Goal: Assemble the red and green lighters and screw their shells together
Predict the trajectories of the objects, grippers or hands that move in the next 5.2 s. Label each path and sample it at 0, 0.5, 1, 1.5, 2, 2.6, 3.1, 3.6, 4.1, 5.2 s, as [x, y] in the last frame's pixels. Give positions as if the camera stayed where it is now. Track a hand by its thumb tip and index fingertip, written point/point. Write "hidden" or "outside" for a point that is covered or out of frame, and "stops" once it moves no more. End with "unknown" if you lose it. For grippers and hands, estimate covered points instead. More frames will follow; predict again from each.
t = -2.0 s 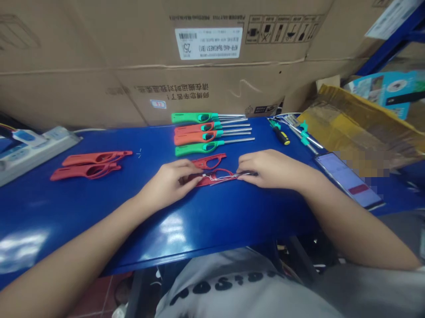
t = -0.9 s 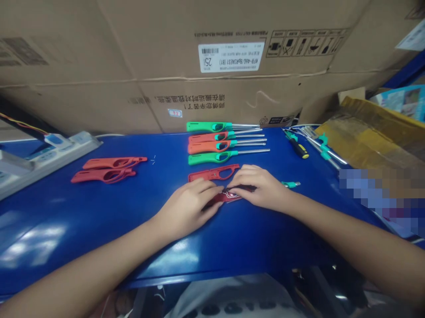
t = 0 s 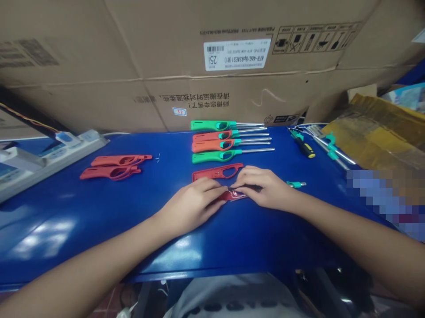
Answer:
left hand: [224, 202]/[230, 194] [223, 202]/[228, 196] [224, 203]/[228, 196] [218, 204]/[229, 192] [217, 205]/[228, 194] [215, 205]/[227, 195] [221, 200]/[228, 190] [216, 200]/[229, 187] [212, 203]/[230, 194] [212, 204]/[229, 196]
right hand: [238, 189]/[232, 191] [238, 190]/[232, 193] [238, 190]/[233, 192] [236, 190]/[235, 195] [239, 189]/[236, 191] [236, 191]/[235, 195] [258, 189]/[257, 191] [253, 188]/[255, 191] [241, 197]/[239, 196] [244, 192]/[241, 194]

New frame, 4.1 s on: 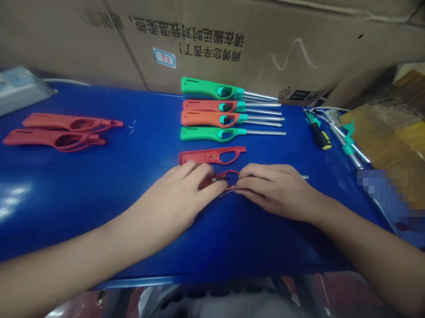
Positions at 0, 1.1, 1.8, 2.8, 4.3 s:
right hand: [240, 191]/[237, 189] [244, 185]/[240, 188] [245, 190]/[243, 194] [242, 190]/[234, 190] [243, 201]/[227, 192]

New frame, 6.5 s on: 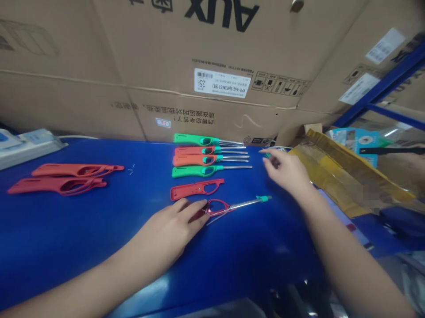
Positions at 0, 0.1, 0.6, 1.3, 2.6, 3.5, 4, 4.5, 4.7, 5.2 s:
green plastic trigger: hidden hidden hidden hidden [244, 180] [214, 208] stops
left hand: [188, 224]/[209, 215] [188, 224]/[209, 216] [189, 224]/[209, 215] [188, 223]/[210, 216] [200, 219]/[205, 206] [201, 219]/[207, 211] [201, 218]/[208, 209] [201, 220]/[208, 211] [201, 220]/[210, 208] [203, 220]/[213, 203]
right hand: [265, 161]/[259, 154] [276, 157]/[270, 150] [271, 161]/[270, 156] [284, 166]/[282, 162] [247, 183]/[252, 186] [224, 208]/[220, 212] [223, 211]/[221, 214] [222, 214]/[220, 217] [222, 214]/[220, 218] [224, 214]/[223, 216]

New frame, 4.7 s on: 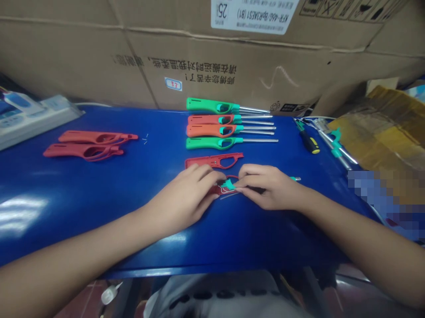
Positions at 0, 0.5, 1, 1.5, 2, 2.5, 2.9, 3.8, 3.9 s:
green plastic trigger: [228, 185] [230, 185] [229, 185] [228, 185] [225, 185] [227, 186] [228, 188] [231, 194] [231, 194]
left hand: [216, 193]/[226, 182] [219, 193]/[229, 178] [219, 193]/[229, 177] [219, 195]/[226, 181] [217, 185]/[223, 185] [223, 194]/[226, 187] [223, 184]/[221, 188] [219, 183]/[222, 182] [217, 182]/[221, 181]
right hand: [240, 190]/[236, 193] [242, 189]/[240, 191] [245, 194]/[238, 192] [234, 188]/[233, 191] [230, 191]/[229, 188] [229, 191]/[235, 189] [229, 193]/[236, 189] [272, 136]/[268, 138] [298, 125]/[293, 124]

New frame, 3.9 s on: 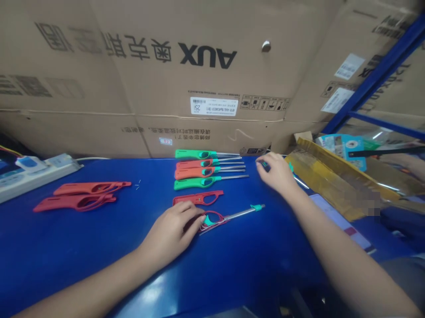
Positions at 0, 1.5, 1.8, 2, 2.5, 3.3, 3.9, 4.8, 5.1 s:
clear lighter fuel tank: hidden hidden hidden hidden [282, 161] [194, 216] [201, 226] [201, 219] [201, 219]
left hand: [201, 218]/[206, 217] [199, 234]/[214, 215] [200, 233]/[215, 215] [201, 233]/[215, 216] [201, 233]/[215, 216] [205, 211]/[210, 204] [208, 231]/[211, 232] [204, 215]/[210, 220] [207, 217]/[211, 217]

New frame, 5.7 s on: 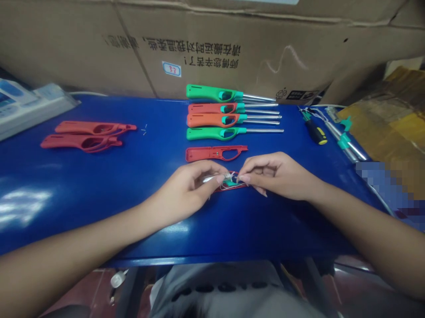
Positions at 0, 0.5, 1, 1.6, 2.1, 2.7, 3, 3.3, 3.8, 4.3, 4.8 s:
clear lighter fuel tank: [215, 178] [215, 180] [215, 180] [215, 181] [216, 181] [216, 177] [219, 179] [219, 179] [221, 177] [205, 184] [203, 189]
left hand: [230, 178]/[230, 179] [231, 180]/[232, 180] [231, 180]/[232, 181] [230, 182]/[232, 181] [230, 181]/[234, 180] [232, 179]/[234, 176] [231, 185]/[231, 184] [231, 184]/[231, 189] [235, 181]/[232, 188] [215, 189]/[217, 182] [209, 193]/[213, 188]
right hand: [239, 181]/[240, 181] [239, 181]/[242, 182] [239, 182]/[242, 183] [238, 182]/[239, 184] [237, 183]/[239, 185] [237, 179]/[238, 181] [237, 179]/[242, 177] [235, 177]/[240, 178] [236, 174]/[240, 175] [237, 174]/[237, 174] [240, 170]/[234, 173]

